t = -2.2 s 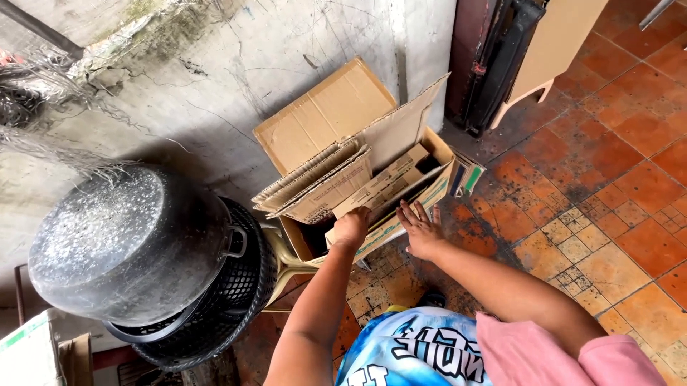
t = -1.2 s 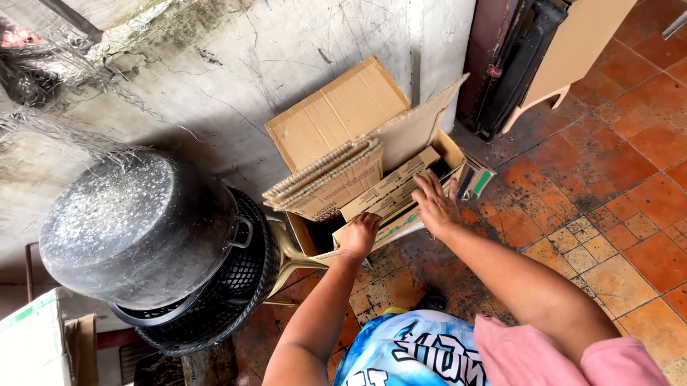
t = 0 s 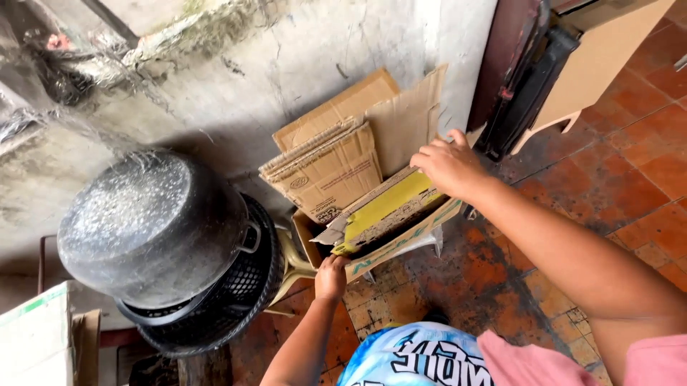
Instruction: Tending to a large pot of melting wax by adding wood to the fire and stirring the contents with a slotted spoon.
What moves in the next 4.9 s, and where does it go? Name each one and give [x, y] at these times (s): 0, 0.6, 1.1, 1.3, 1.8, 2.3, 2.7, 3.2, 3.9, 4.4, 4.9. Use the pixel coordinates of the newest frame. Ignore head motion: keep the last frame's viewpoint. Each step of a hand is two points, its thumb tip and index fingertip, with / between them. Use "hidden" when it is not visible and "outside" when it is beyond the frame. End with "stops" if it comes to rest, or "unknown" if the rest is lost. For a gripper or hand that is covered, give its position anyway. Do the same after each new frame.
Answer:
flattened yellow and brown pizza box: [384, 208] [468, 147] outside outside outside outside outside outside hidden hidden outside
left hand: [343, 261]/[348, 260] [364, 225]/[358, 199] [568, 258]/[560, 232] [639, 312]/[636, 282] outside outside outside outside outside unknown
right hand: [422, 165]/[415, 166] [640, 143]/[647, 131] outside outside outside outside outside outside outside unknown

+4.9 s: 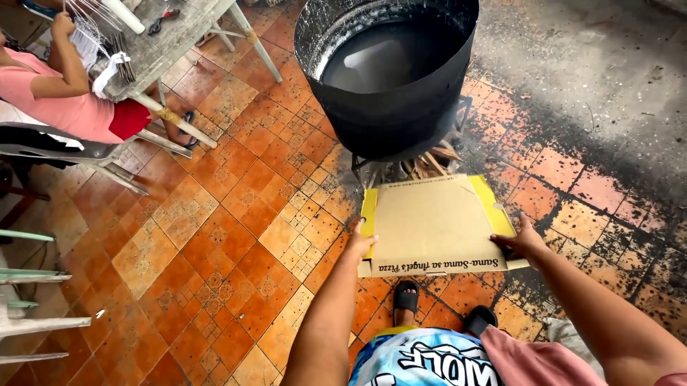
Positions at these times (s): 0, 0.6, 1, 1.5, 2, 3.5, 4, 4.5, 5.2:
flattened yellow and brown pizza box: [432, 225] [429, 227] [427, 221] [425, 204] [420, 200] [399, 208] [395, 221] [399, 227] [413, 227]
left hand: [382, 234]/[360, 220] [375, 227]/[371, 219] [372, 223]/[367, 218] [367, 218]/[359, 218] [363, 214]/[362, 204] [349, 223]/[343, 224] [350, 233]/[342, 232] [354, 238]/[344, 236] [370, 239]/[365, 236]
right hand: [486, 235]/[516, 210] [477, 232]/[485, 224] [471, 237]/[484, 228] [478, 228]/[506, 224] [469, 231]/[479, 219] unknown

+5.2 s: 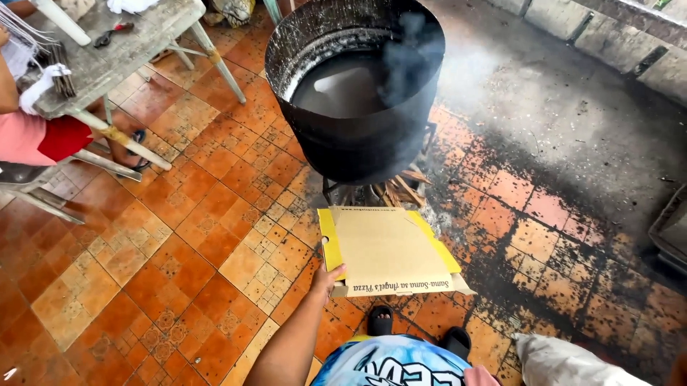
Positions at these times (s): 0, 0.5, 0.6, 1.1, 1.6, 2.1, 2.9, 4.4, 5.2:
flattened yellow and brown pizza box: [389, 250] [388, 253] [387, 252] [408, 245] [403, 235] [403, 237] [406, 244] [404, 235] [411, 224]
left hand: [346, 265]/[340, 262] [345, 270]/[331, 268] [342, 270]/[328, 266] [349, 266]/[345, 262] [355, 263]/[343, 259] [354, 259]/[345, 256] [357, 251]/[347, 251] [348, 249]/[341, 252] [355, 259]/[345, 260]

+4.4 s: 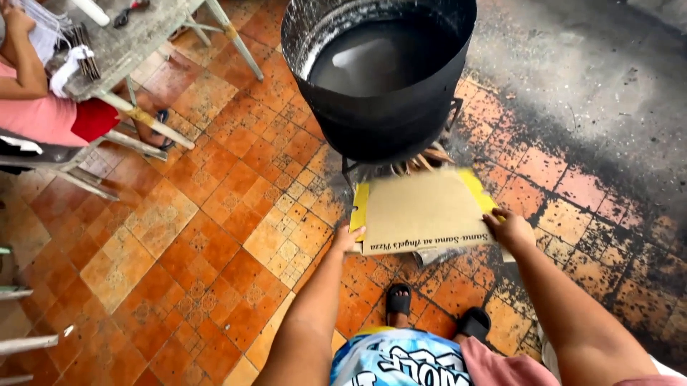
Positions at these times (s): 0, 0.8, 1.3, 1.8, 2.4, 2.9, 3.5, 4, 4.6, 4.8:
flattened yellow and brown pizza box: [423, 211] [430, 200] [434, 218] [444, 233] [441, 227] [435, 211] [415, 243] [396, 227] [376, 223] [374, 217]
left hand: [366, 224]/[359, 227] [372, 234]/[363, 235] [377, 238]/[361, 240] [380, 243]/[370, 246] [376, 241]/[367, 234] [369, 239]/[368, 232] [399, 285]/[401, 253] [370, 257]/[373, 233] [352, 250]/[349, 234] [353, 247]/[348, 228]
right hand: [477, 219]/[486, 215] [493, 218]/[503, 209] [496, 220]/[503, 215] [501, 221]/[507, 219] [500, 219]/[504, 218] [496, 222]/[511, 218] [462, 240]/[463, 242] [477, 202]/[459, 211] [451, 210]/[454, 204] [447, 188]/[451, 178]

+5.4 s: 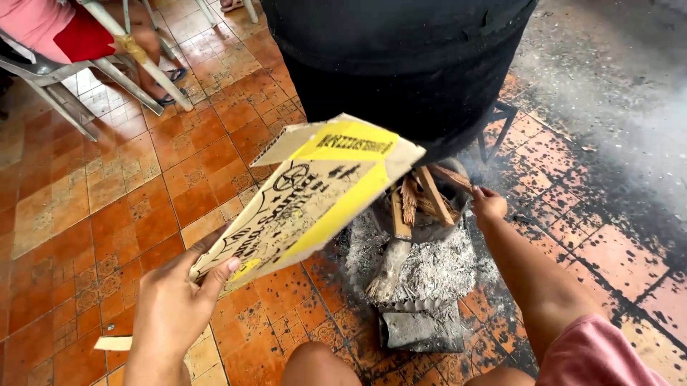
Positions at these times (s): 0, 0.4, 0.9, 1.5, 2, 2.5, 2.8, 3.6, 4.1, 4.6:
flattened yellow and brown pizza box: [311, 198] [313, 206] [306, 201] [294, 207] [299, 205] [322, 226] [322, 217] [281, 204] [286, 217] [285, 214]
reddish-brown piece of firewood: [453, 178] [452, 178] [470, 192] [459, 195] stops
left hand: [234, 267]/[218, 234] [237, 266]/[227, 229] [243, 256]/[250, 228] [225, 265]/[226, 235] [221, 272]/[222, 241] [255, 274]/[262, 245] [256, 264]/[261, 237] [211, 271]/[199, 252] [217, 271]/[209, 251] [219, 268]/[211, 246]
right hand: [473, 188]/[479, 189] [471, 190]/[470, 192] [499, 203]/[503, 200] [479, 207]/[480, 204] [473, 204]/[484, 195] [508, 223]/[523, 230] [514, 290]/[550, 290] [420, 223]/[429, 209] [399, 232]/[417, 224] [450, 207]/[460, 201]

